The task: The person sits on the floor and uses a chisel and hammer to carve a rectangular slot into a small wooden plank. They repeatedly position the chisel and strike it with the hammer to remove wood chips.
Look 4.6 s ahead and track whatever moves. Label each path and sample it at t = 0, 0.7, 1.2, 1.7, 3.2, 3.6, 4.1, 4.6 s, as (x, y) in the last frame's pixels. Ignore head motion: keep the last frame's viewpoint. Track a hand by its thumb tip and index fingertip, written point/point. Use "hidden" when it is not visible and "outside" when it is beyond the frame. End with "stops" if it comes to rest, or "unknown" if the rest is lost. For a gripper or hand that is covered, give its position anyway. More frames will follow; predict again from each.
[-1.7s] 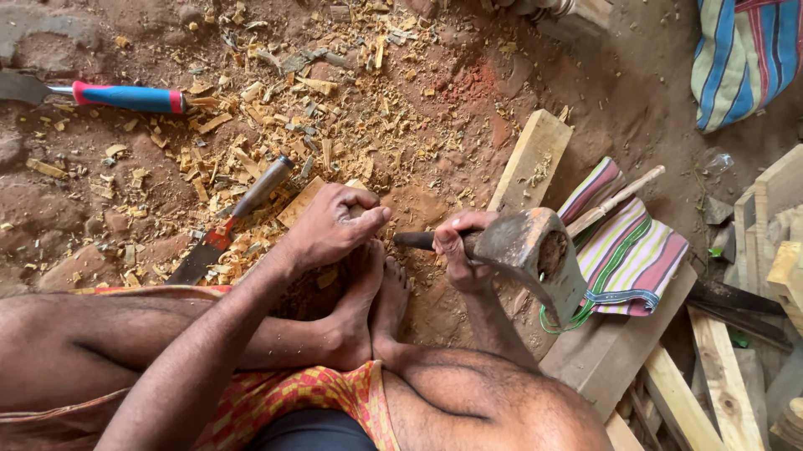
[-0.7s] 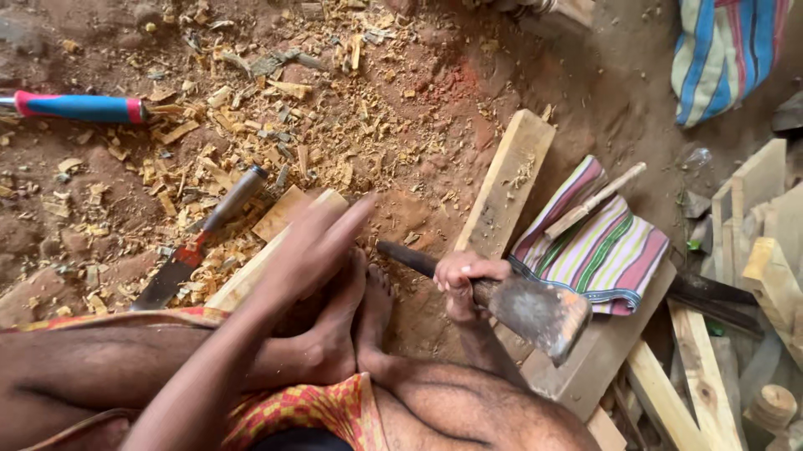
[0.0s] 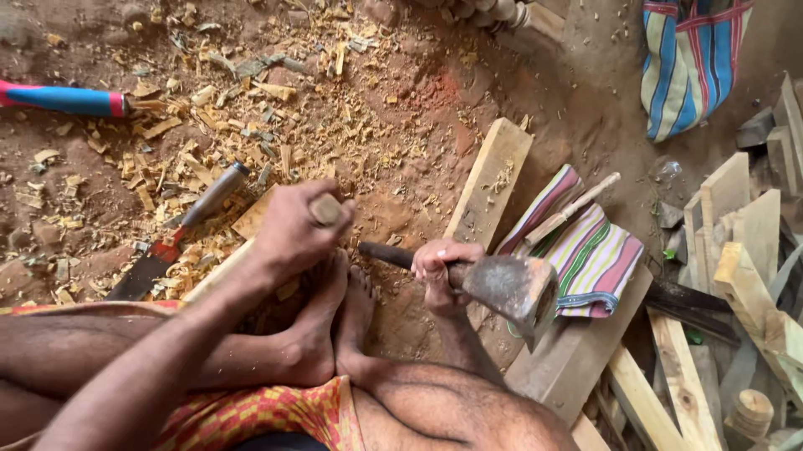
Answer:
wooden-handled chisel: (326, 210) (290, 186) (347, 197) (373, 191) (376, 199) (359, 213) hidden hidden
adze-style hammer with dark handle: (483, 281) (505, 291) (526, 292) (536, 288) (555, 246) (496, 244) (430, 230) (405, 233)
left hand: (348, 205)/(332, 219) (344, 206)/(319, 190) (391, 222)/(350, 206) (410, 211)/(372, 197) (380, 225)/(379, 217) (366, 235)/(362, 227) (370, 233)/(381, 218) (349, 245)/(361, 220)
right hand: (435, 262)/(446, 253) (462, 277)/(478, 265) (477, 276)/(494, 266) (485, 269)/(493, 262) (590, 278)/(589, 243) (432, 267)/(443, 249) (390, 258)/(396, 249) (368, 253)/(373, 231)

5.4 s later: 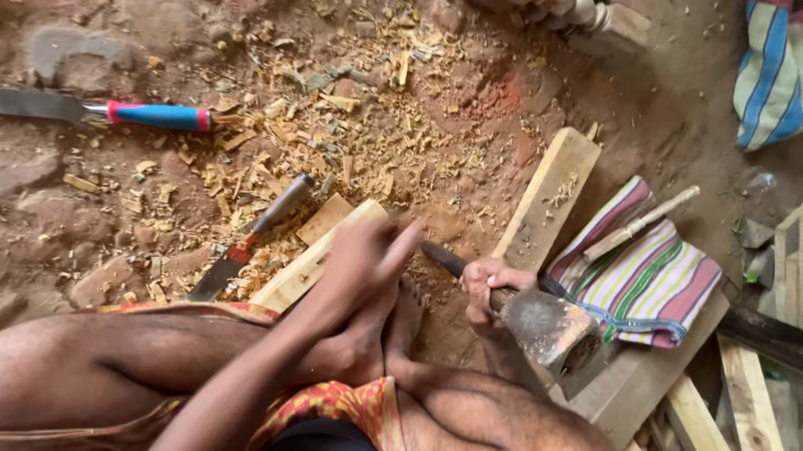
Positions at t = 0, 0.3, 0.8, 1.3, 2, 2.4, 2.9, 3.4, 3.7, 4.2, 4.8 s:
wooden-handled chisel: hidden (344, 267) (421, 183) (383, 214) (307, 179) (385, 214) (428, 207) (459, 206) (421, 176) (430, 206) (442, 204)
adze-style hammer with dark handle: (524, 313) (538, 324) (525, 332) (518, 325) (545, 328) (559, 335) (581, 341) (587, 339) (582, 328) (664, 306) (646, 328)
left hand: (417, 220)/(395, 239) (408, 233)/(390, 253) (416, 186)/(418, 188) (407, 204)/(390, 197) (332, 188)/(318, 198) (434, 239)/(400, 217) (457, 230)/(429, 209) (465, 222)/(462, 206) (469, 209)/(434, 187) (451, 227)/(435, 211) (452, 231)/(440, 224)
right hand: (476, 273)/(503, 277) (483, 292)/(511, 284) (469, 319)/(491, 295) (467, 282)/(492, 283) (498, 288)/(521, 291) (508, 301)/(532, 299) (529, 297)/(556, 298) (534, 300)/(558, 296) (536, 295)/(559, 290) (643, 281)/(637, 273) (689, 331)/(670, 308)

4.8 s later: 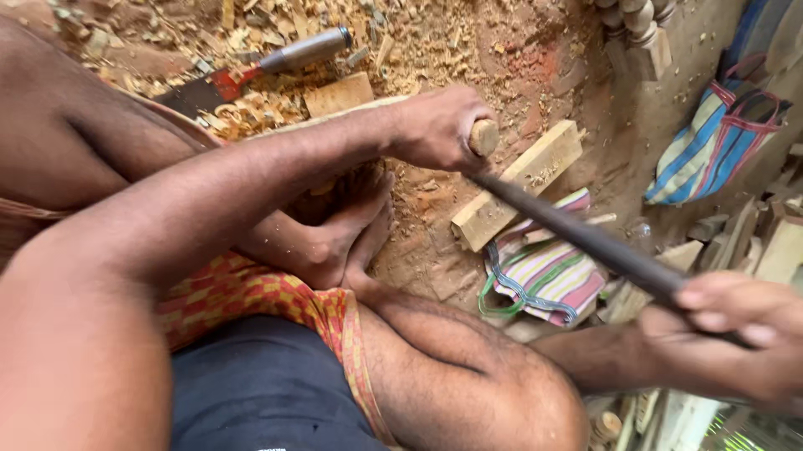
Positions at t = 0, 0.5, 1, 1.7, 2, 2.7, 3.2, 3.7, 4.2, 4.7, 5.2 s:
wooden-handled chisel: (483, 137) (463, 137) (443, 140) (455, 139) (320, 156) (323, 85) (324, 41) (460, 112) (479, 128) (489, 127) (496, 129)
adze-style hammer with dark handle: (690, 294) (680, 295) (526, 218) (519, 240) (526, 234) (517, 225) (522, 235) (524, 252) (549, 287) (559, 280) (557, 284)
left hand: (482, 168)/(470, 157) (455, 172)/(449, 162) (445, 168)/(452, 156) (489, 162)/(464, 152) (352, 184)/(338, 188) (464, 111)/(430, 119) (343, 59)/(337, 69) (476, 154)/(463, 112) (501, 163)/(472, 139) (515, 163)/(488, 135) (502, 153)/(484, 139)
right hand: (740, 302)/(717, 284) (611, 259)/(634, 234) (462, 204)/(460, 201) (477, 187)/(493, 194) (478, 196)/(496, 200) (501, 191)/(517, 199) (498, 200)/(520, 209) (494, 201)/(511, 211) (517, 246)/(532, 249) (530, 243)/(542, 246) (530, 249)/(538, 248)

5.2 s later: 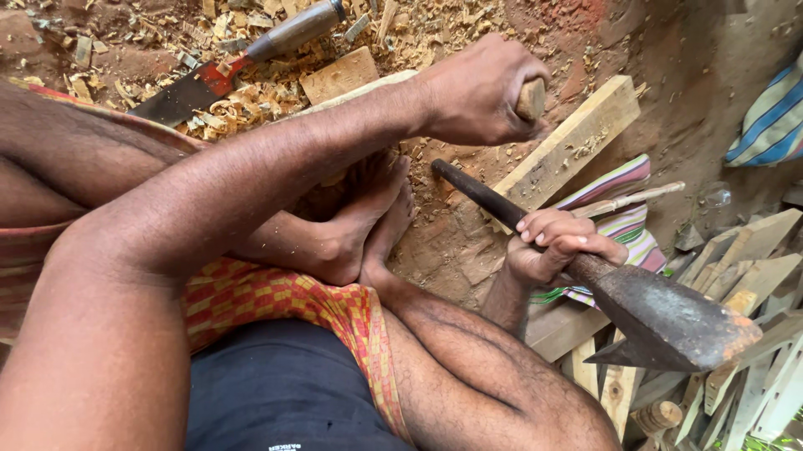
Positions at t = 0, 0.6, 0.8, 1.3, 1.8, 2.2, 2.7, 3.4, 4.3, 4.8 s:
wooden-handled chisel: (531, 99) (470, 108) (494, 114) (472, 119) (478, 107) (482, 98) (487, 88) (363, 82) (474, 89) (511, 98)
adze-style hammer with dark handle: (609, 282) (546, 145) (760, 318) (549, 188) (524, 151) (522, 146) (571, 204) (549, 277) (564, 279) (575, 291)
left hand: (539, 128)/(516, 112) (488, 140)/(496, 127) (487, 145)/(479, 135) (487, 151)/(486, 142) (480, 156)/(488, 139) (463, 138)/(475, 117) (496, 94)/(471, 100) (442, 126)/(409, 114) (495, 132)/(477, 92) (537, 136)/(514, 102)
right hand: (575, 241)/(586, 238) (477, 183)/(498, 181) (602, 250)/(610, 225) (484, 203)/(501, 204) (469, 189)/(479, 181) (468, 164)/(499, 136) (502, 161)/(527, 163) (503, 226)/(532, 223) (519, 237)/(541, 233) (533, 252)/(553, 247)

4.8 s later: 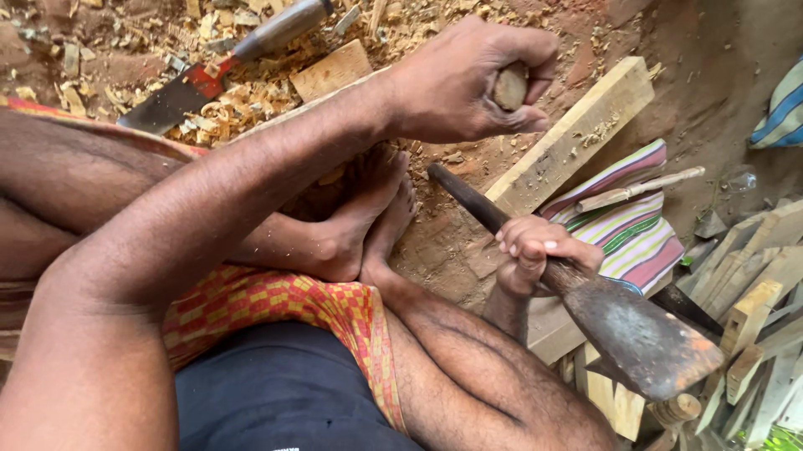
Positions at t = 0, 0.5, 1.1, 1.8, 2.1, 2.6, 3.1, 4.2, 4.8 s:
wooden-handled chisel: (509, 88) (517, 111) (486, 88) (517, 100) (462, 127) hidden hidden (344, 152) (392, 135)
adze-style hammer with dark handle: (583, 292) (591, 282) (764, 325) outside (636, 183) (544, 131) (534, 132) (600, 212) (586, 262)
left hand: (539, 128)/(512, 93) (548, 141)/(515, 102) (510, 118)/(486, 103) (507, 127)/(503, 118) (472, 159)/(470, 141) (487, 156)/(501, 125) (475, 151)/(498, 127) (396, 164)/(388, 159) (500, 102)/(448, 133)
right hand: (537, 251)/(559, 245) (540, 244)/(564, 235) (793, 295)/outside (801, 323)/outside (521, 189)/(536, 178) (485, 171)/(506, 159) (483, 165)/(503, 158) (536, 169)/(565, 174) (545, 217)/(569, 223)

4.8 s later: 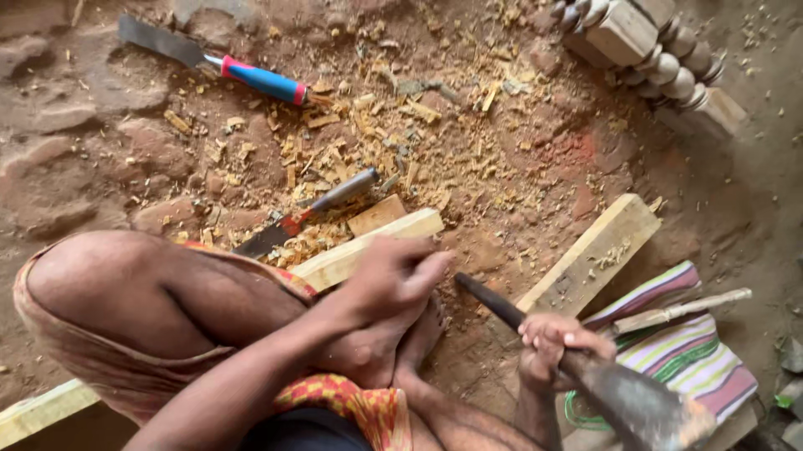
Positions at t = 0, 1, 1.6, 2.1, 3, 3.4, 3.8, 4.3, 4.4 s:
wooden-handled chisel: (408, 267) (490, 202) (505, 241) (516, 235) (522, 223) (522, 220) (521, 213) (501, 232) (474, 243)
adze-style hammer with dark handle: (596, 378) (595, 392) (622, 412) (650, 411) (655, 411) (644, 400) (628, 379) (613, 266) (553, 264)
left hand: (480, 245)/(451, 264) (500, 220)/(491, 219) (522, 268)/(507, 241) (534, 263)/(523, 236) (537, 239)/(536, 223) (538, 246)/(525, 220) (542, 241)/(519, 221) (501, 250)/(497, 239) (488, 264)/(497, 248)
right hand: (551, 333)/(575, 340) (540, 334)/(566, 339) (573, 356)/(597, 359) (605, 356)/(621, 361) (607, 358)/(621, 357) (599, 352)/(615, 354) (580, 335)/(604, 337) (527, 293)/(548, 286) (498, 291)/(540, 297)

